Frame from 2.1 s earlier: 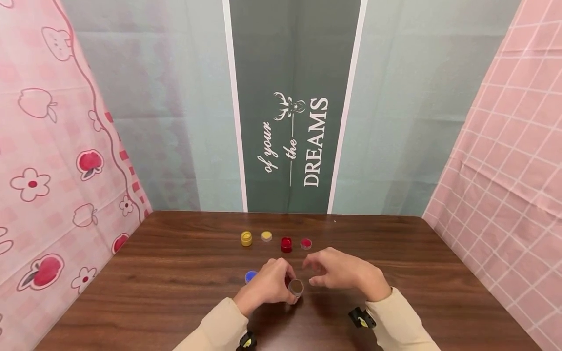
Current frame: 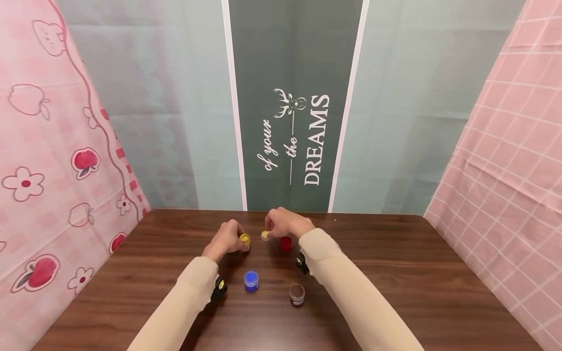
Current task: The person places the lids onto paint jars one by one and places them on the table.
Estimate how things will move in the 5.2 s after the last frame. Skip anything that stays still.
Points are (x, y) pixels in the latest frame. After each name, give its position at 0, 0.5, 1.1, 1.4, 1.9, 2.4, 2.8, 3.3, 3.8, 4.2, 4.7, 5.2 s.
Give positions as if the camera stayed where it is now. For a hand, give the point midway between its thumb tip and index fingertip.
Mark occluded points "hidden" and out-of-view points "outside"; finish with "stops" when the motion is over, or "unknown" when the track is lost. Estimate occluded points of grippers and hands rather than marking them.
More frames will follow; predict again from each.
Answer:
yellow paint jar: (244, 242) (249, 250) (265, 272) (277, 282) (289, 289) (292, 294) (293, 294) (292, 294) stops
yellow jar lid: (265, 235) (263, 236) (269, 244) (282, 252) (296, 270) (297, 285) (297, 286) (296, 288) (296, 288) (296, 288) (296, 290) (293, 286)
left hand: (250, 247) (255, 258) (272, 281) (284, 290) (298, 300) stops
right hand: (272, 236) (268, 239) (271, 246) (284, 252) (302, 275) (303, 290) (304, 294) (301, 295) (303, 299) (302, 298) (299, 296) (296, 293)

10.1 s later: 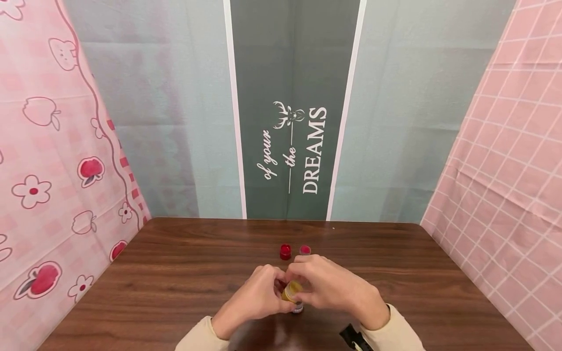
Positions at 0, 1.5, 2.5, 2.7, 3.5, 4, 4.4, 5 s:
yellow paint jar: (288, 294) (286, 291) (285, 289) (284, 289) stops
left hand: (301, 305) (299, 301) (297, 299) (297, 298) (294, 294) stops

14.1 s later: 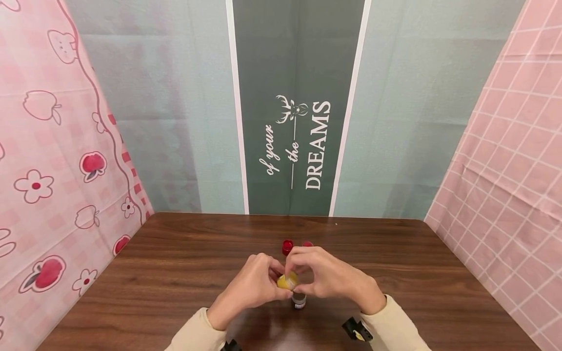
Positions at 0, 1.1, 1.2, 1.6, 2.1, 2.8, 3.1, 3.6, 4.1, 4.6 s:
yellow paint jar: (283, 283) (280, 278) (279, 273) (261, 257) (246, 253) stops
yellow jar lid: (291, 280) (288, 275) (287, 269) (262, 252) (247, 248) stops
left hand: (296, 292) (294, 285) (292, 280) (268, 262) (251, 258) (250, 256) (271, 239) (294, 244) (295, 251) (296, 252)
right hand: (297, 290) (292, 283) (290, 278) (300, 258) (306, 257) (309, 257) (316, 253) (317, 248) (311, 249) (314, 255)

